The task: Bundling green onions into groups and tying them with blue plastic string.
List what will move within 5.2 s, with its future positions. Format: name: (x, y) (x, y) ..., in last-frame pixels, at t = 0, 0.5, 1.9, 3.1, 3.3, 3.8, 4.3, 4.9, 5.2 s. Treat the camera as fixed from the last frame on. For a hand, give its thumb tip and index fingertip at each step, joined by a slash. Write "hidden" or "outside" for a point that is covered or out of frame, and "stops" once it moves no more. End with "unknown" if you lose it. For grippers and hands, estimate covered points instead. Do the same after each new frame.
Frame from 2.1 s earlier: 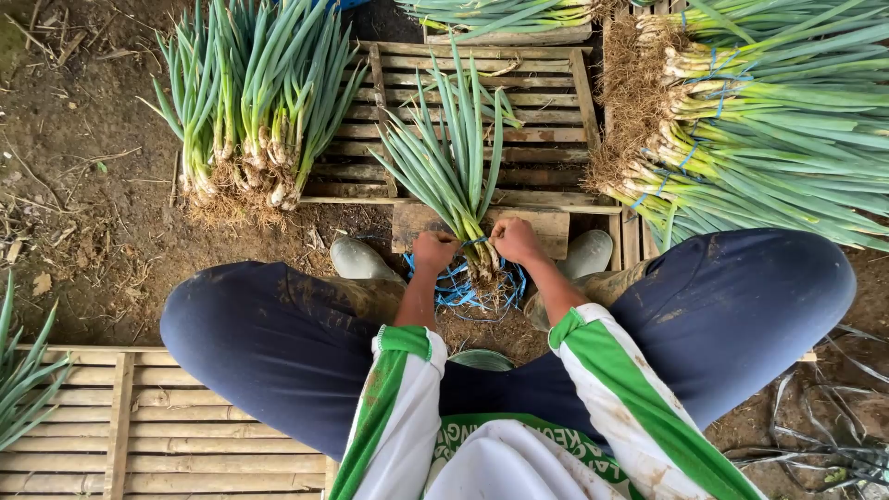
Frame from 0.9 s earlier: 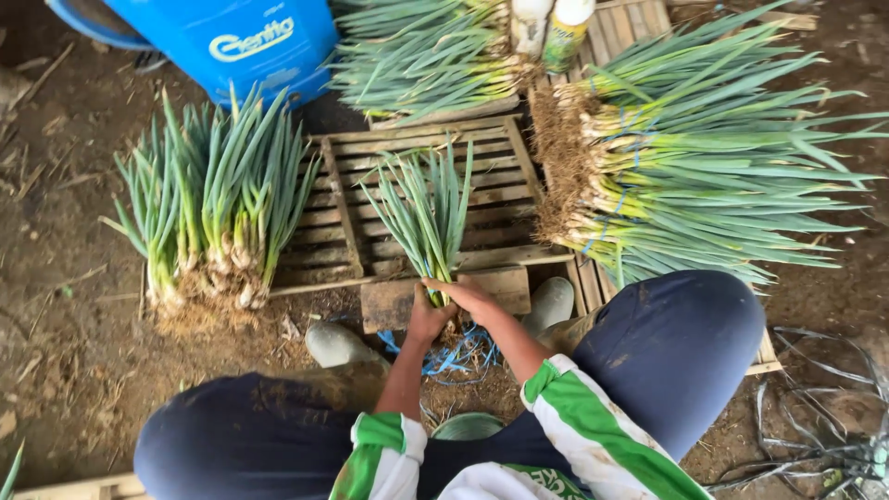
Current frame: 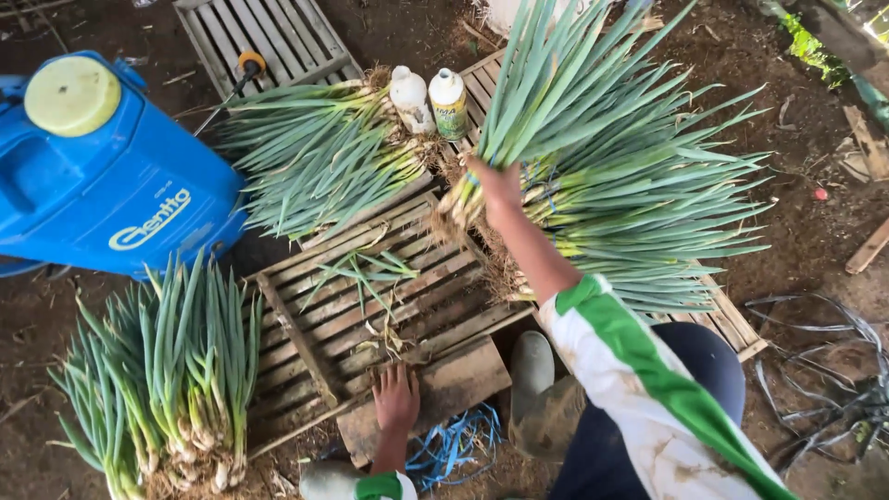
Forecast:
tied bunch of green onions: (525, 118) (545, 99) (536, 110) hidden hidden (523, 138) stops
piece of blue plastic string: hidden hidden hidden (432, 442) (413, 456) (324, 404) (326, 355) (358, 313) (388, 354)
left hand: (413, 373)/(403, 359) (410, 371)/(397, 356) (406, 359)/(386, 344) (268, 408)/(247, 376) (265, 408)/(251, 378) (273, 412)/(271, 385) (306, 394)/(322, 384) (266, 386)/(280, 376) (283, 415)/(299, 393)
right hand: (462, 158)/(519, 156) (515, 127)/(555, 150) (491, 181)/(493, 163) (432, 465)/(432, 461) (409, 461)/(408, 461) (342, 396)/(345, 375) (332, 318)/(324, 309) (419, 227)/(416, 225) (433, 267)/(433, 244)

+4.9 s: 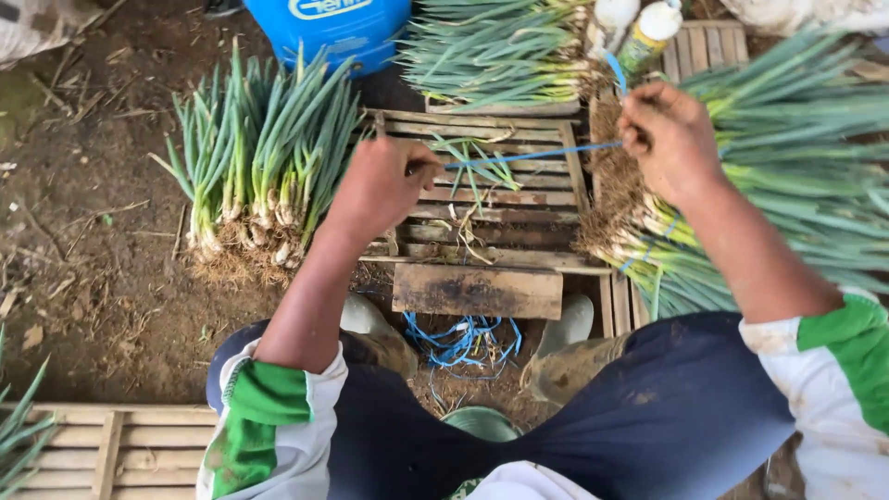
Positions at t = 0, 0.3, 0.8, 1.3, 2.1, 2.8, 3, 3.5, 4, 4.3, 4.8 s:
piece of blue plastic string: (535, 154) (543, 203) (490, 259) (498, 186) (476, 167) (470, 180) (470, 181) (496, 221) (502, 229) (495, 229) (489, 209)
left hand: (434, 169)/(444, 169) (438, 199)/(455, 191) (468, 213)/(478, 209) (436, 179)/(444, 184) (359, 142)/(364, 150) (344, 151)/(354, 161) (345, 151)/(352, 161) (388, 170)/(404, 163) (490, 237)/(498, 232) (484, 230)/(488, 230) (464, 217)/(468, 215)
right hand: (627, 109)/(630, 104) (626, 149)/(636, 130) (492, 218)/(485, 217) (528, 195)/(526, 206) (557, 188)/(549, 192) (556, 198)/(552, 196) (557, 203)/(553, 200) (533, 226)/(528, 227) (513, 237)/(507, 234) (513, 228)/(505, 226) (529, 205)/(523, 204)

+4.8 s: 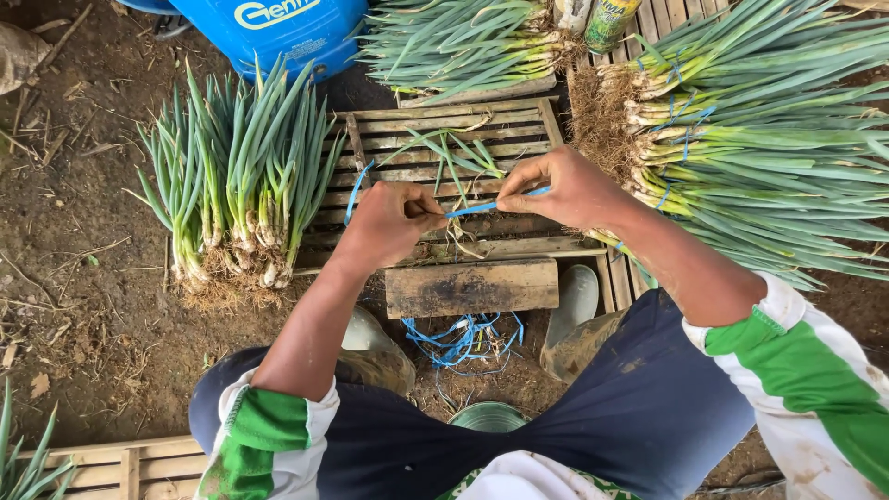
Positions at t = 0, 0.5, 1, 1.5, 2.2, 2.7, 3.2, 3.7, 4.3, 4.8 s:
piece of blue plastic string: (465, 211) (465, 189) (466, 176) (470, 155) (490, 133) (491, 121) (443, 148) (475, 145) (497, 114) (502, 96)
bunch of long loose green onions: hidden hidden hidden hidden hidden hidden hidden hidden (257, 192) (250, 168)
left hand: (440, 223)/(444, 220) (422, 205)/(425, 200) (405, 195)/(407, 192) (382, 185)/(385, 188) (372, 181)/(372, 185) (350, 162)/(352, 160) (384, 175)/(386, 161) (473, 182)/(453, 166) (414, 164)/(402, 152) (294, 220)/(256, 212)
right hand: (505, 203)/(499, 201) (527, 175)/(525, 176) (539, 160)/(536, 161) (567, 135)/(563, 126) (617, 93)/(611, 82) (644, 73)/(631, 80) (581, 93)/(596, 65) (474, 163)/(465, 164) (498, 97)/(484, 97) (499, 130)/(487, 133)

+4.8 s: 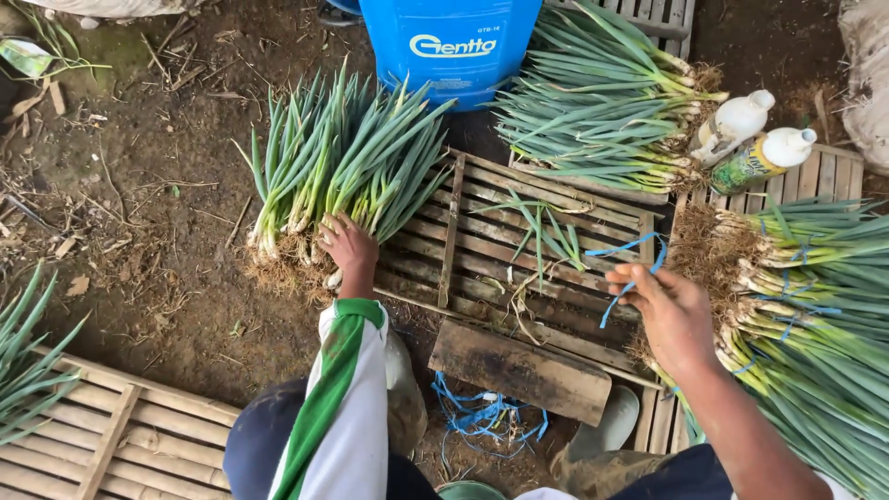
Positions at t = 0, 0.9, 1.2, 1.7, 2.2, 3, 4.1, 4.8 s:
piece of blue plastic string: (653, 243) (637, 240) (619, 242) (624, 250) (627, 245) (620, 240) stops
bunch of long loose green onions: (358, 181) (371, 174) (391, 196) (402, 214) (394, 208) (378, 204) (388, 184) (360, 158)
left hand: (371, 237)/(340, 215) (364, 252)/(354, 223) (416, 276)/(392, 251) (406, 272)/(382, 260) (378, 255)/(367, 239) (347, 261)/(341, 230) (397, 243)/(382, 243) (327, 221)/(315, 196)
right hand: (637, 273)/(620, 268) (620, 273)/(604, 272) (601, 280)/(586, 280) (606, 282)/(592, 283) (607, 283)/(591, 282) (601, 281)/(586, 282) (602, 282)/(586, 284) (600, 294)/(586, 292)

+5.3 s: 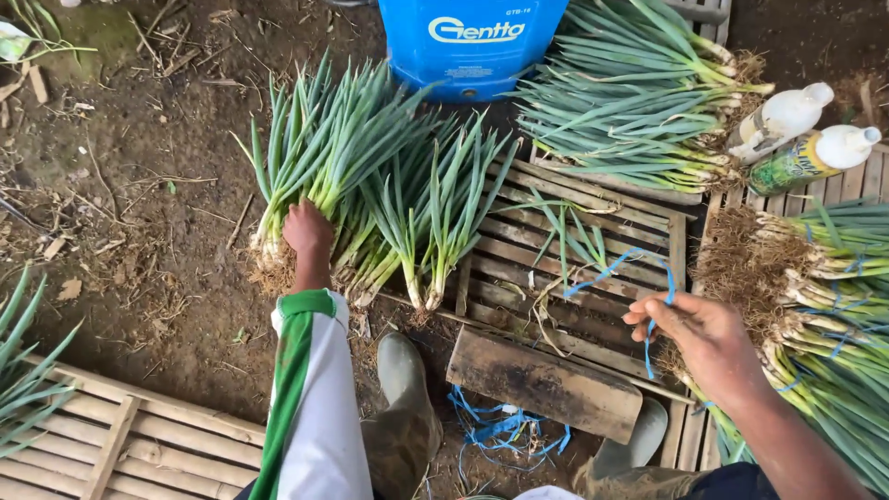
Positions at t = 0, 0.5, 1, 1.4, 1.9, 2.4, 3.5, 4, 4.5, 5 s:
piece of blue plastic string: (658, 261) (674, 262) (692, 272) (748, 350) (569, 277) (468, 273) hidden hidden hidden (644, 465)
bunch of long loose green onions: (340, 164) (306, 170) (300, 169) (291, 135) (355, 151) (390, 177) (384, 202) (524, 249) (577, 358) (601, 376)
left hand: (312, 224)/(307, 212) (330, 222)/(305, 224) (317, 233)/(288, 226) (286, 210)/(247, 192) (394, 243)/(360, 226) (404, 273)/(377, 258) (423, 285)/(412, 257) (535, 338)/(508, 299) (578, 400)/(555, 385) (637, 491)/(579, 390)
right hand: (652, 309)/(632, 311) (669, 317)/(648, 313) (688, 340)/(663, 339) (728, 370)/(701, 366) (535, 314)/(564, 257) (431, 289)/(463, 265) (476, 263)/(451, 259) (603, 362)/(600, 337) (626, 495)/(623, 434) (590, 496)/(613, 449)

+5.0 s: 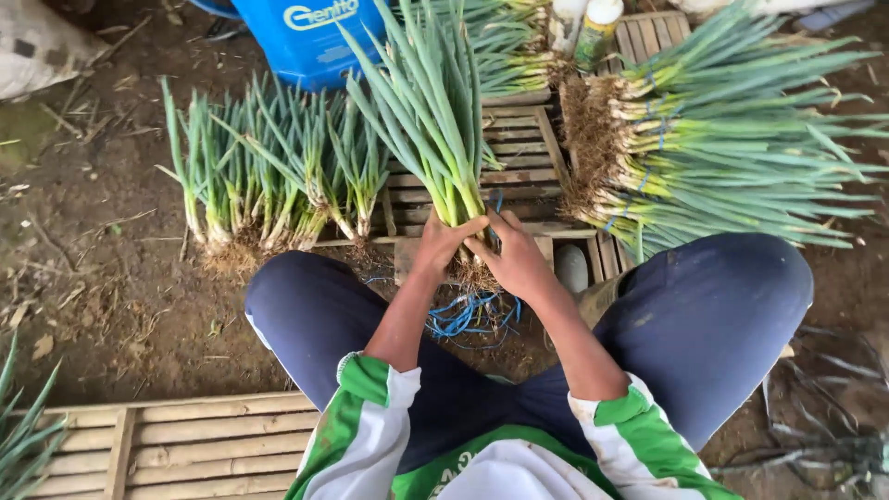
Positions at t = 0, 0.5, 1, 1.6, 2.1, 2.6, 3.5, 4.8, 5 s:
piece of blue plastic string: (497, 206) (510, 206) (481, 205) (456, 205) (465, 205) (441, 223) hidden hidden hidden
bunch of long loose green onions: (444, 156) (453, 151) (494, 163) (505, 177) (503, 168) (492, 177) (495, 176) (508, 175) (505, 173)
left hand: (495, 219)/(456, 197) (482, 207)/(444, 211) (503, 251)/(473, 216) (497, 271)/(462, 220) (498, 259)/(463, 217) (491, 259)/(456, 226) (497, 258)/(462, 218) (506, 267)/(481, 215) (525, 271)/(489, 215)
right hand: (467, 238)/(481, 213) (484, 225)/(495, 201) (449, 216)/(480, 200) (466, 208)/(506, 223) (470, 204)/(486, 203) (472, 220)/(498, 215) (472, 205)/(486, 196) (495, 203)/(511, 198) (502, 194)/(513, 194)

